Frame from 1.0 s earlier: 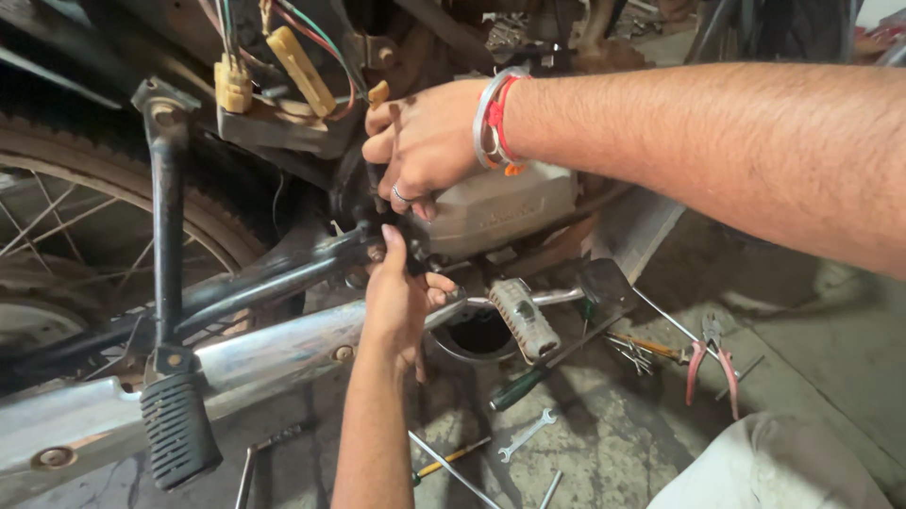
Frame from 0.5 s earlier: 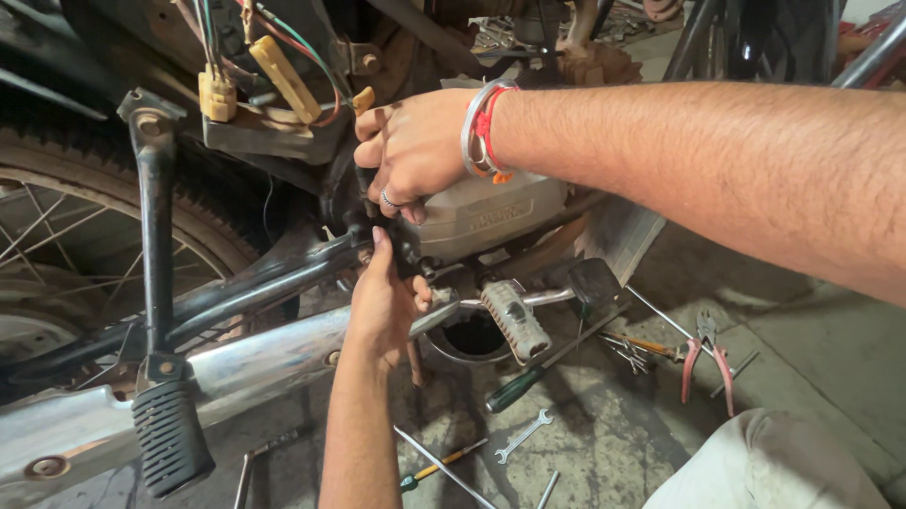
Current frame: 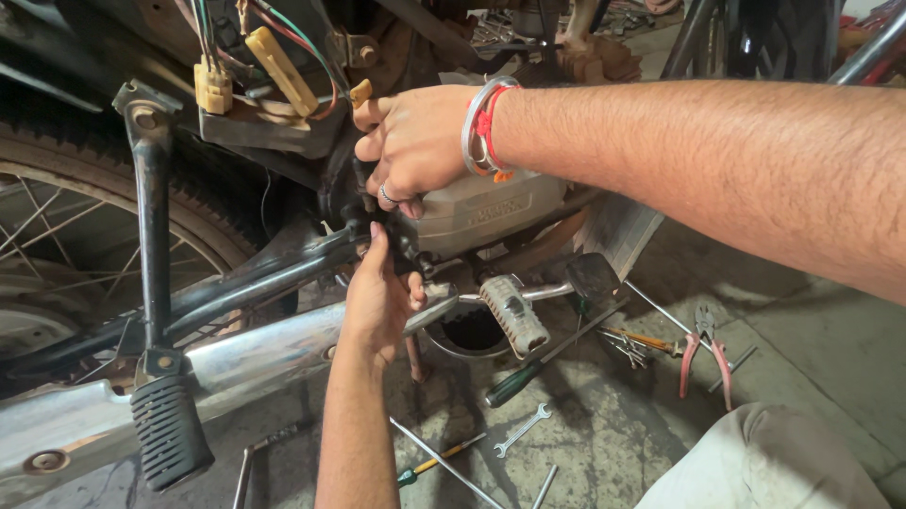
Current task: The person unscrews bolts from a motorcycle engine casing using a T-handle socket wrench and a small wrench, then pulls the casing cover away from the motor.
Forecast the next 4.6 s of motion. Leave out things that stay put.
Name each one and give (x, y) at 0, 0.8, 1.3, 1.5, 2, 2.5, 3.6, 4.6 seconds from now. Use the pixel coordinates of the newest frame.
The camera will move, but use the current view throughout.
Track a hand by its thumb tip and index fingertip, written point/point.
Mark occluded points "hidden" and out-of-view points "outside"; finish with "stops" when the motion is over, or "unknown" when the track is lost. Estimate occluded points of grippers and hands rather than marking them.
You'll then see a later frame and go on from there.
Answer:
left hand: (378, 226)/(409, 226) (377, 226)/(409, 230) (378, 228)/(408, 234) (378, 229)/(406, 235) (383, 230)/(406, 239) (416, 262)/(407, 246) (440, 268)/(407, 245) (427, 264)/(409, 257)
right hand: (419, 206)/(399, 202) (416, 212)/(418, 189) (423, 215)/(416, 197) (423, 218)/(417, 198) (420, 222)/(421, 198) (416, 219)/(418, 196) (549, 114)/(544, 150) (527, 121)/(514, 179)

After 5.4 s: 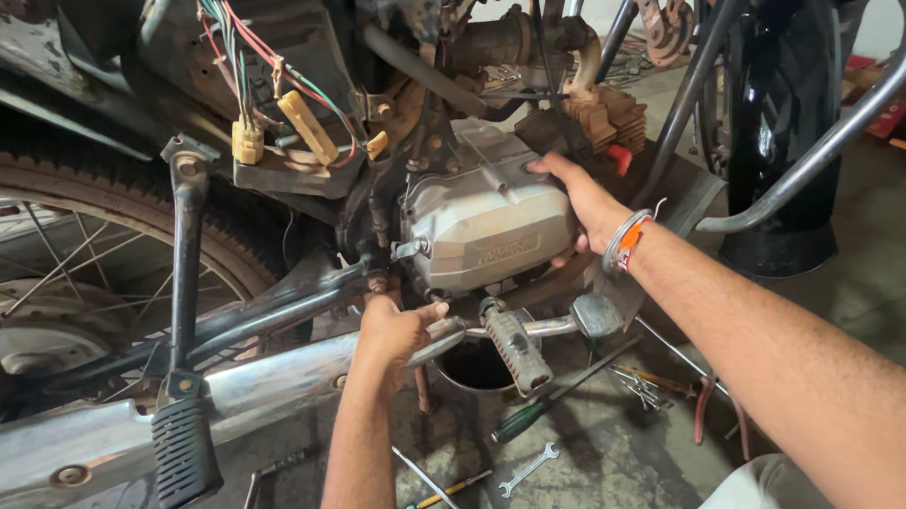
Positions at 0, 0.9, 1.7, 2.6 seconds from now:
left hand: (447, 309)/(414, 278) (446, 318)/(395, 305) (447, 326)/(397, 299) (446, 328)/(408, 301)
right hand: (539, 159)/(522, 198) (533, 159)/(528, 191) (546, 168)/(539, 214) (541, 238)/(540, 227)

